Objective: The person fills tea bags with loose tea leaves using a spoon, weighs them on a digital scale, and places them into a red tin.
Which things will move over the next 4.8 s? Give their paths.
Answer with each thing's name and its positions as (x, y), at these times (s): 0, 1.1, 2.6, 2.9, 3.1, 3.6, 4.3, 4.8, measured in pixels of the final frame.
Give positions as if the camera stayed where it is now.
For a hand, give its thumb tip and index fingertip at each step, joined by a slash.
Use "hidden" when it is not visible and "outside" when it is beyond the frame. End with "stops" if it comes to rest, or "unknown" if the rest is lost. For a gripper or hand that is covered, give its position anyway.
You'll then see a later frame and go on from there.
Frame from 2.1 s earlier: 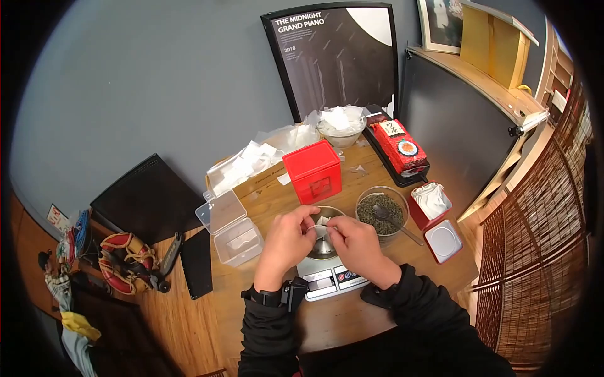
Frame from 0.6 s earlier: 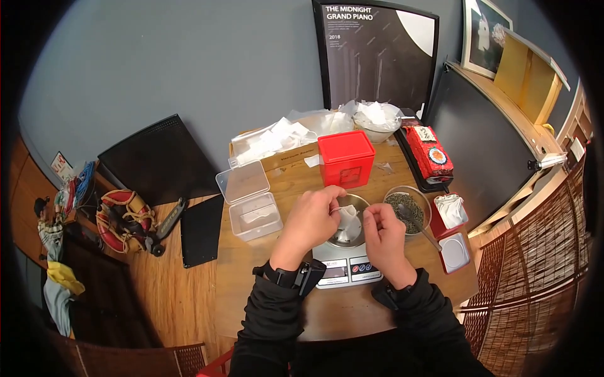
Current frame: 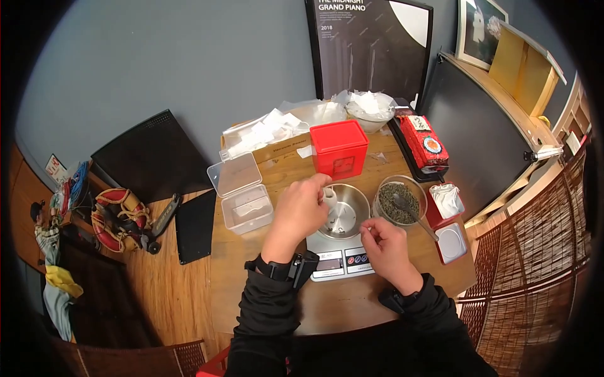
filled white tea bag: (329, 204) (324, 202) (322, 191) (301, 183) (283, 183) (239, 206) hidden hidden
steel cup with wire handle: (342, 211) (342, 211) (342, 211) (340, 211) (348, 210) (351, 213) (374, 185) (412, 174)
left hand: (322, 203)/(325, 181) (289, 191)/(283, 196) (317, 191)/(310, 193) (294, 178)/(289, 183) (276, 177)/(273, 182) (232, 205)/(226, 206) (238, 205)/(219, 191) (258, 200)/(240, 181)
right hand: (363, 229)/(365, 228) (371, 279)/(370, 259) (298, 263)/(293, 253) (303, 223)/(294, 223) (312, 224)/(303, 223) (323, 238)/(314, 241) (356, 223)/(343, 226) (401, 215)/(383, 193)

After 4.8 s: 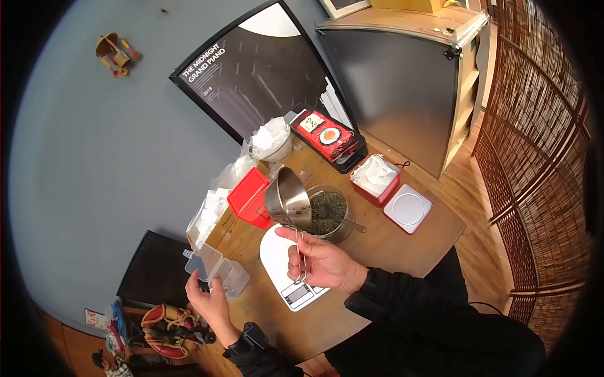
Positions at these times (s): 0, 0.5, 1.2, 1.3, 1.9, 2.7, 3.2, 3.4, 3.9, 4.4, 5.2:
steel cup with wire handle: (288, 200) (288, 194) (273, 242) (275, 243) (272, 245) stops
white drawstring tea bag: hidden hidden hidden hidden hidden hidden hidden hidden (379, 172) (381, 174) (293, 280)
left hand: (213, 278)/(196, 272) (213, 278)/(195, 273) (209, 284)/(192, 279) (208, 283)/(192, 279) (211, 279)/(195, 274) (211, 245)/(195, 239) (207, 248)/(193, 243) (206, 248)/(192, 242) (211, 246)/(197, 240) (212, 245)/(198, 238) (288, 275)/(285, 260)
right hand: (299, 240)/(276, 231) (299, 237)/(272, 226) (268, 280)/(263, 273) (266, 281)/(262, 274) (253, 280)/(255, 269) (383, 192)/(382, 188) (379, 168)/(372, 162) (382, 171)/(379, 169) (383, 173)/(376, 168) (394, 169)/(395, 164) (302, 269)/(303, 263)

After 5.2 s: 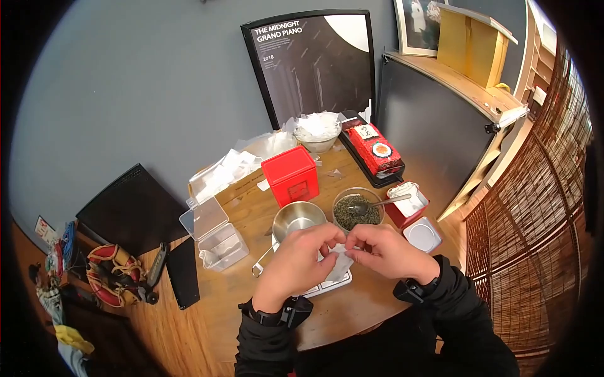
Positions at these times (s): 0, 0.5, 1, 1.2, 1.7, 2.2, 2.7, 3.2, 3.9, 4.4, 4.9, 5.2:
white drawstring tea bag: (340, 263) (344, 266) (347, 265) (347, 266) (350, 269) (354, 268) (354, 265) (357, 263) (355, 262) stops
left hand: (338, 256)/(342, 241) (339, 257)/(338, 246) (336, 254)/(338, 245) (338, 257)/(343, 246) (339, 258)/(345, 249) (339, 259)/(338, 254) (346, 258)/(345, 247) (347, 256)/(346, 246) (346, 257)/(345, 246) (348, 255)/(347, 245) (340, 258)/(351, 253) (338, 262)/(348, 254)
right hand: (351, 255)/(353, 249) (348, 254)/(352, 250) (354, 258)/(352, 247) (353, 257)/(350, 242) (353, 259)/(347, 237) (354, 256)/(351, 237) (355, 253)/(355, 238) unknown

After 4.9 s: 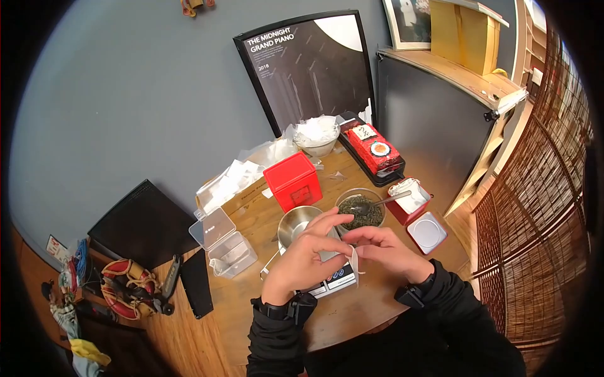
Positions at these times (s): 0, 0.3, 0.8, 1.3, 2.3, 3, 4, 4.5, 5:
white drawstring tea bag: (353, 263) (353, 264) (350, 253) (351, 258) (303, 234) (308, 233) (308, 232) stops
left hand: (341, 259)/(351, 253) (339, 262)/(348, 254) (342, 260)/(341, 251) (341, 263)/(342, 256) (293, 238)/(295, 232) (295, 236)/(299, 232) (300, 234)/(299, 229) (297, 233)/(298, 228) (296, 230)/(298, 225)
right hand: (356, 247)/(348, 240) (358, 254)/(351, 252) (362, 244)/(356, 242) (359, 254)/(354, 242) (398, 207)/(399, 211) (398, 187)/(393, 190) (400, 195)/(394, 198) (407, 196)/(401, 200) (409, 194)/(401, 196)

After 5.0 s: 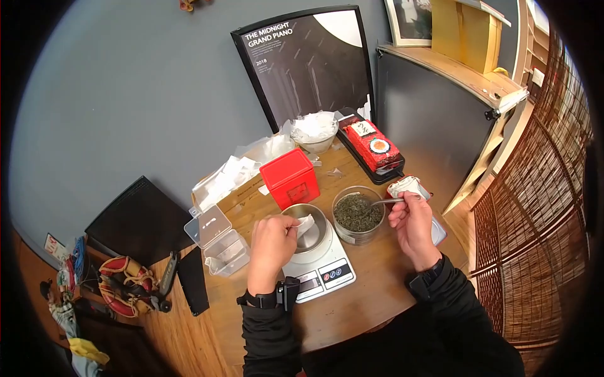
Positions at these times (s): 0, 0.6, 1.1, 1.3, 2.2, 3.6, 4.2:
metal spoon: (382, 202) (338, 213) (337, 217) (336, 220) (333, 225) (328, 227) (327, 228)
left hand: (292, 229)/(295, 224) (295, 228)/(297, 222) (299, 232)/(300, 228) (297, 232)/(297, 230) (299, 236)/(298, 229) stops
right hand: (409, 192)/(401, 195) (365, 205)/(357, 208) (359, 210)/(353, 211) (355, 217)/(350, 216) (348, 222)/(343, 222) (338, 231)/(335, 227) (338, 230)/(335, 227)

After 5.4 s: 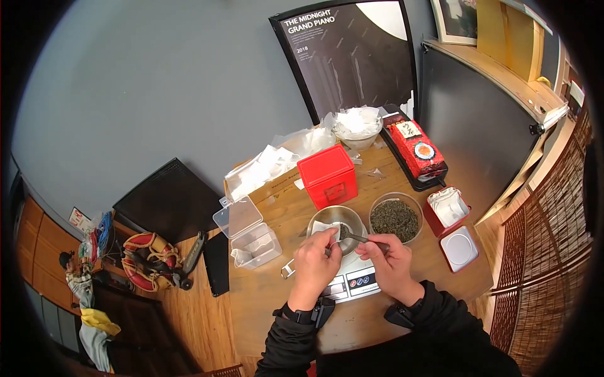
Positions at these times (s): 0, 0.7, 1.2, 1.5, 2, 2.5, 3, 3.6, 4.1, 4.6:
metal spoon: (361, 239) (355, 246) (351, 244) (342, 245) (370, 249) (416, 218) (419, 220) (423, 221) (426, 224) (373, 236)
left hand: (334, 244)/(334, 228) (336, 245)/(334, 231) (334, 245)/(332, 230) (331, 245)/(329, 232) (329, 244)/(326, 231) (316, 237)/(307, 224) unknown
right hand: (366, 246)/(367, 239) (358, 257)/(363, 247) (351, 251)/(355, 244) (343, 252)/(347, 246) (372, 249)/(373, 242) (427, 218)/(425, 219) (432, 216)/(427, 217) (448, 218)/(439, 219) (453, 222)/(443, 223) (407, 231)/(400, 232)

